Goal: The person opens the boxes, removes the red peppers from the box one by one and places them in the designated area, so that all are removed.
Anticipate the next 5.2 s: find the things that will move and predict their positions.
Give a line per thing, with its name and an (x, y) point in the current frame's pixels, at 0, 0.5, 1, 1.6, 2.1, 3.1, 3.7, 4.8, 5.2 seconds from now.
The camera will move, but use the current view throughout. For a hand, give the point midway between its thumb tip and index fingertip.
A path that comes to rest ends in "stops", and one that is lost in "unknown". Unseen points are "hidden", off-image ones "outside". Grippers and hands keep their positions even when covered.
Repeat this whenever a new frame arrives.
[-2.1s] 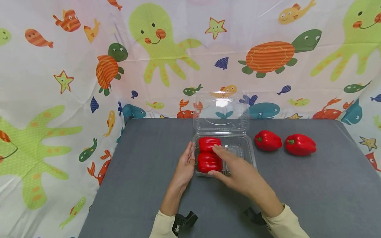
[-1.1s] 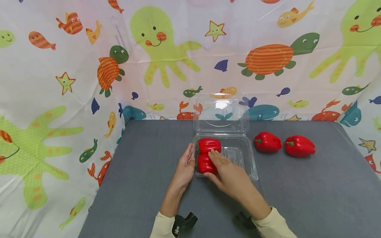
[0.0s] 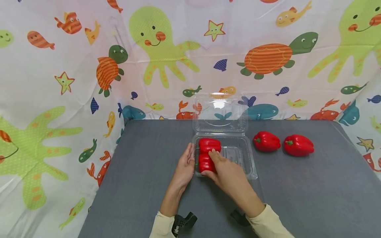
red bell pepper: (209, 163) (209, 163) (209, 163) (210, 163) (210, 163) (210, 163) (212, 162) (229, 154) (235, 153)
right hand: (207, 162) (207, 162) (207, 163) (207, 166) (209, 165) (211, 162) (213, 161) (231, 154) (236, 154)

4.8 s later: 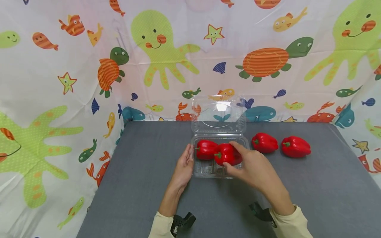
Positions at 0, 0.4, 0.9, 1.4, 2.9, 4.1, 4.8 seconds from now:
red bell pepper: (228, 155) (234, 153) (242, 150) (251, 149) (272, 154) (272, 163) (272, 163)
right hand: (230, 155) (235, 154) (243, 152) (252, 150) (272, 156) (272, 164) (272, 164)

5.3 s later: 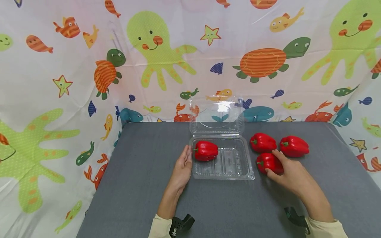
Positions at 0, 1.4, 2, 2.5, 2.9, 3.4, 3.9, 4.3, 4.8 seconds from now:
right hand: (270, 163) (239, 150) (223, 150) (213, 150) (208, 149) stops

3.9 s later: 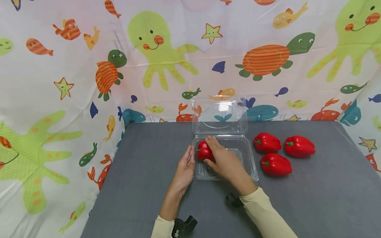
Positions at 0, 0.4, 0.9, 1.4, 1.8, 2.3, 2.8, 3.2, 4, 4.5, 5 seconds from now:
red bell pepper: (208, 151) (209, 151) (208, 151) (209, 151) (209, 150) (209, 150) (212, 149) (214, 148) (222, 146) (230, 146) (239, 146)
right hand: (207, 150) (208, 149) (208, 149) (210, 148) (210, 148) (211, 148) (213, 147) (217, 147) (225, 147) (232, 146) (240, 147)

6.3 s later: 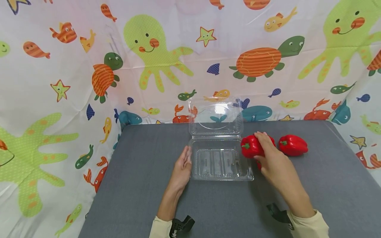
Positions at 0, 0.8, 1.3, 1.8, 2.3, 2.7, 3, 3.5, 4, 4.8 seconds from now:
red bell pepper: (253, 146) (269, 148) (279, 148) (289, 149) (297, 154) (300, 157) (300, 159) (300, 162) (299, 163) (300, 168)
right hand: (255, 147) (271, 149) (281, 149) (291, 150) (299, 153) (304, 156) (303, 158) (303, 161) (302, 164) (300, 165)

